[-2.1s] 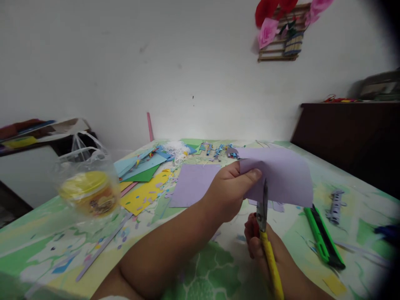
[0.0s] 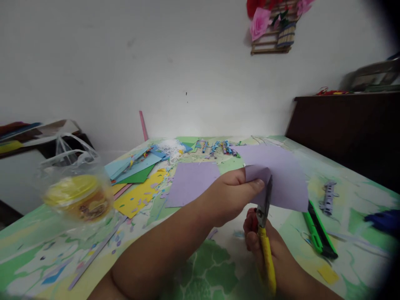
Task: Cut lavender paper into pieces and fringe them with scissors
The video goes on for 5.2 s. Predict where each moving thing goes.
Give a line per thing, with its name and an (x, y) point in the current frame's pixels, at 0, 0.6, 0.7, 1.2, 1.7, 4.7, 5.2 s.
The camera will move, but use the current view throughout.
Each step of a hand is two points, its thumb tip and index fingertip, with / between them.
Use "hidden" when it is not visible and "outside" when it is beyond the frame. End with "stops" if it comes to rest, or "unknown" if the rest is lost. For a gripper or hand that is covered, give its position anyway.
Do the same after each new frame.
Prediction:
yellow-handled scissors: (262, 227) (261, 224) (261, 224) (264, 225) (265, 225) (293, 208) (244, 240)
long lavender paper sheet: (277, 172) (276, 167) (275, 167) (280, 162) (283, 163) (270, 152) (232, 188)
left hand: (268, 183)/(274, 182) (270, 183)/(278, 183) (270, 184)/(277, 184) (270, 190)/(278, 190) (271, 190)/(280, 190) (243, 161)/(239, 162) (210, 140)/(210, 139)
right hand: (244, 229)/(244, 229) (242, 228)/(245, 231) (242, 228)/(244, 230) (245, 228)/(244, 228) (245, 228)/(246, 230) (263, 205)/(271, 207) (232, 245)/(228, 234)

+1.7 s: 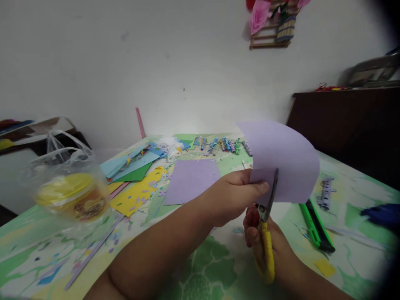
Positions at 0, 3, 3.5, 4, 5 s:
yellow-handled scissors: (264, 221) (292, 204) (243, 237) (262, 221) (259, 219)
long lavender paper sheet: (284, 158) (270, 148) (232, 184) (268, 159) (286, 153)
left hand: (271, 186)/(281, 185) (243, 157)/(239, 158) (209, 135)/(208, 134) (224, 150)/(225, 145) (236, 154)/(237, 156)
right hand: (245, 224)/(245, 226) (262, 201)/(271, 203) (231, 241)/(228, 231) (243, 225)/(244, 217) (249, 223)/(240, 214)

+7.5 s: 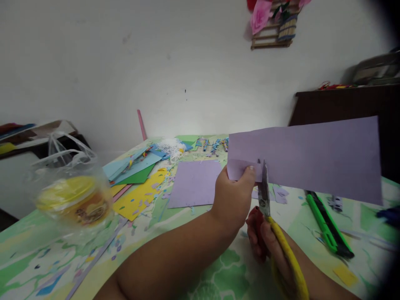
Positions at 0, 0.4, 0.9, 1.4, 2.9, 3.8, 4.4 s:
yellow-handled scissors: (266, 215) (267, 214) (268, 215) (268, 216) hidden (292, 203) (293, 206)
long lavender paper sheet: (305, 157) (318, 162) (313, 170) (318, 171) (344, 218) stops
left hand: (253, 165)/(252, 164) (255, 167)/(254, 166) (257, 167)/(258, 168) (259, 168)/(260, 165) (267, 177)/(265, 175) (262, 179)/(265, 182) (263, 180)/(267, 180)
right hand: (257, 223)/(249, 236) (256, 221)/(245, 227) (256, 226)/(247, 230) (256, 226)/(249, 234) unknown

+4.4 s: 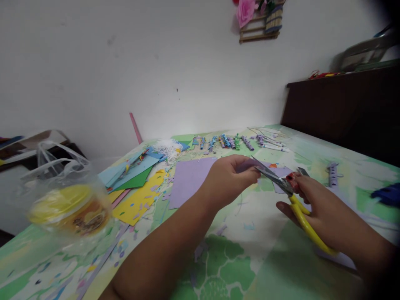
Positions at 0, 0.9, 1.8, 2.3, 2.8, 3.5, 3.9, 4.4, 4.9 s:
yellow-handled scissors: (291, 195) (294, 205) (293, 204) (293, 204) (292, 203) (290, 201) (290, 203) stops
small lavender paper piece: (249, 165) (254, 175) (255, 177) (255, 178) (254, 176) (248, 163) (250, 169) (250, 170) (251, 173)
left hand: (260, 172)/(265, 171) (267, 181)/(276, 182) (259, 188)/(268, 190) (261, 191)/(264, 193) (266, 186)/(266, 192) (254, 170)/(257, 175) (258, 178)/(263, 182) (256, 182)/(262, 183) (258, 185)/(264, 188)
right hand: (276, 201)/(286, 193) (275, 213)/(279, 194) (277, 211)/(286, 200) (278, 211)/(291, 202) unknown

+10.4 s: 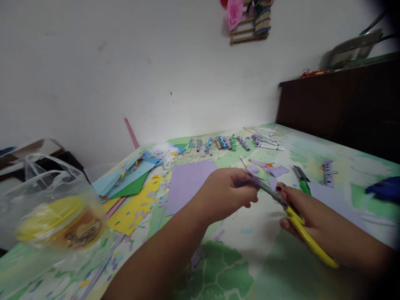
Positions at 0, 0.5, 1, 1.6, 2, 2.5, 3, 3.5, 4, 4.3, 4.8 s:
yellow-handled scissors: (288, 208) (287, 208) (285, 206) (283, 201) (284, 204) (284, 209) (281, 210) (282, 209) (282, 207) (282, 208) (284, 204)
small lavender paper piece: (250, 182) (247, 181) (247, 187) (244, 176) (245, 173) (249, 177) (247, 180) (247, 185) (245, 174) (246, 171) (247, 171)
left hand: (253, 192)/(259, 197) (252, 189)/(257, 197) (254, 188)/(257, 195) (253, 184)/(252, 190) (251, 177)/(248, 186) (255, 183)/(255, 193) (254, 187)/(253, 196) (257, 196)/(258, 200) (250, 185)/(248, 190) (254, 183)/(250, 188) (252, 185)/(252, 186)
right hand: (275, 216)/(275, 205) (275, 216)/(273, 204) (274, 216)/(279, 206) (273, 210)/(277, 202) (274, 213)/(271, 200) (274, 218)/(267, 207) (271, 218)/(267, 209) (273, 217)/(271, 207) (272, 216)/(266, 200) (271, 217)/(269, 204) (270, 212)/(269, 197)

